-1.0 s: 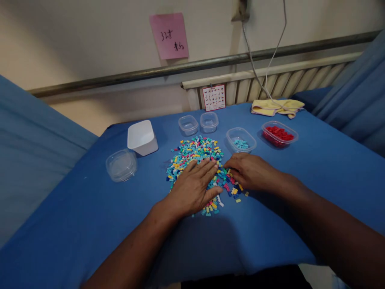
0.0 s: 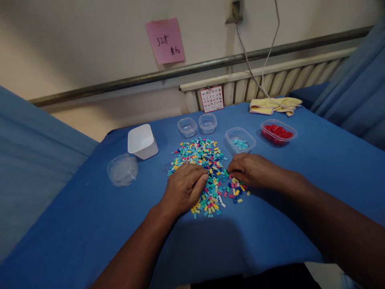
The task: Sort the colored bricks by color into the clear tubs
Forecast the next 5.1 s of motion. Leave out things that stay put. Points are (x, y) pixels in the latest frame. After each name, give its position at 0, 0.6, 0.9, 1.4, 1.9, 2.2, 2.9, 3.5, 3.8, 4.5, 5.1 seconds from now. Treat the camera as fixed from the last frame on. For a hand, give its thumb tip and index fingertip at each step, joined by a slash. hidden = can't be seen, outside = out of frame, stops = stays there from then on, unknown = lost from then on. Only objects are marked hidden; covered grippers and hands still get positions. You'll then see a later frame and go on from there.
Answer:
left hand: (206, 178)/(210, 176) (197, 168)/(200, 171) (198, 169)/(201, 171) (199, 169)/(201, 173) (199, 170)/(201, 174) (191, 166)/(193, 167) (175, 162)/(179, 162) (177, 163)/(181, 165) (174, 164)/(179, 162) (174, 167)/(180, 163) (174, 167)/(181, 163)
right hand: (232, 175)/(230, 177) (227, 172)/(222, 172) (225, 172)/(221, 173) (242, 138)/(237, 133) (230, 162)/(228, 166) (229, 163)/(224, 164) (225, 167)/(221, 167) (236, 148)/(233, 147) (241, 142)/(238, 140) (218, 179)/(212, 181) (220, 195)/(213, 198)

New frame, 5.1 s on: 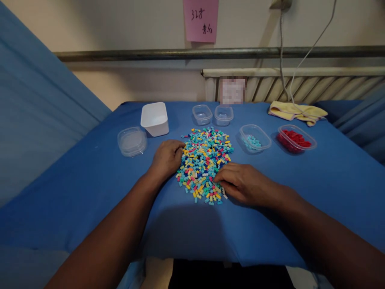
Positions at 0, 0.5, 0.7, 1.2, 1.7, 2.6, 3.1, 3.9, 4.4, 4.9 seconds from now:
right hand: (222, 185)/(215, 186) (222, 178)/(216, 178) (248, 150)/(243, 145) (259, 141)/(255, 136) (227, 187)/(224, 190) (229, 194)/(223, 195) (240, 187)/(229, 187) (242, 174)/(237, 174) (233, 176)/(228, 175) (227, 186)/(225, 189)

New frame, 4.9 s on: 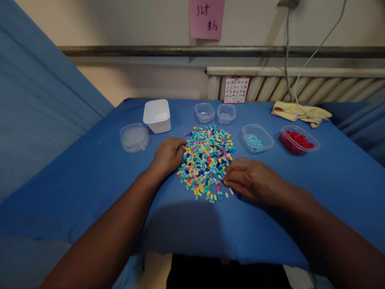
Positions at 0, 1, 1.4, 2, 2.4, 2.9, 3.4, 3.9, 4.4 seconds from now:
right hand: (227, 184)/(225, 188) (225, 194)/(222, 197) (222, 195)/(225, 199) (260, 138)/(256, 134) (207, 204)/(210, 203) (212, 207)/(216, 211) (216, 191)/(216, 194) (258, 138)/(255, 135) (223, 180)/(219, 181)

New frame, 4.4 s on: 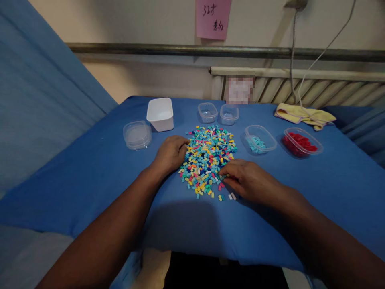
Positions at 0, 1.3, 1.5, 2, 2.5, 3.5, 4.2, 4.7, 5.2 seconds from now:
right hand: (225, 180)/(220, 180) (254, 142)/(249, 141) (260, 136)/(256, 135) (198, 213)/(190, 213) (221, 162)/(212, 160) (232, 174)/(220, 159) (245, 178)/(231, 178) (237, 184)/(224, 182) unknown

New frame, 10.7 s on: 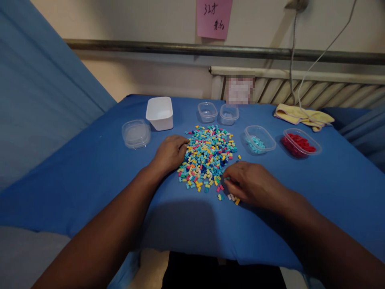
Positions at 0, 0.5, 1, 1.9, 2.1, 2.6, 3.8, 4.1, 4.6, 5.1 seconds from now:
right hand: (229, 181)/(229, 183) (241, 152)/(238, 151) (225, 175)/(223, 176) (238, 157)/(231, 156) (216, 186)/(206, 184) (236, 187)/(223, 192) (228, 201)/(211, 203) (216, 192)/(211, 192) (227, 169)/(226, 170) (222, 172)/(221, 175)

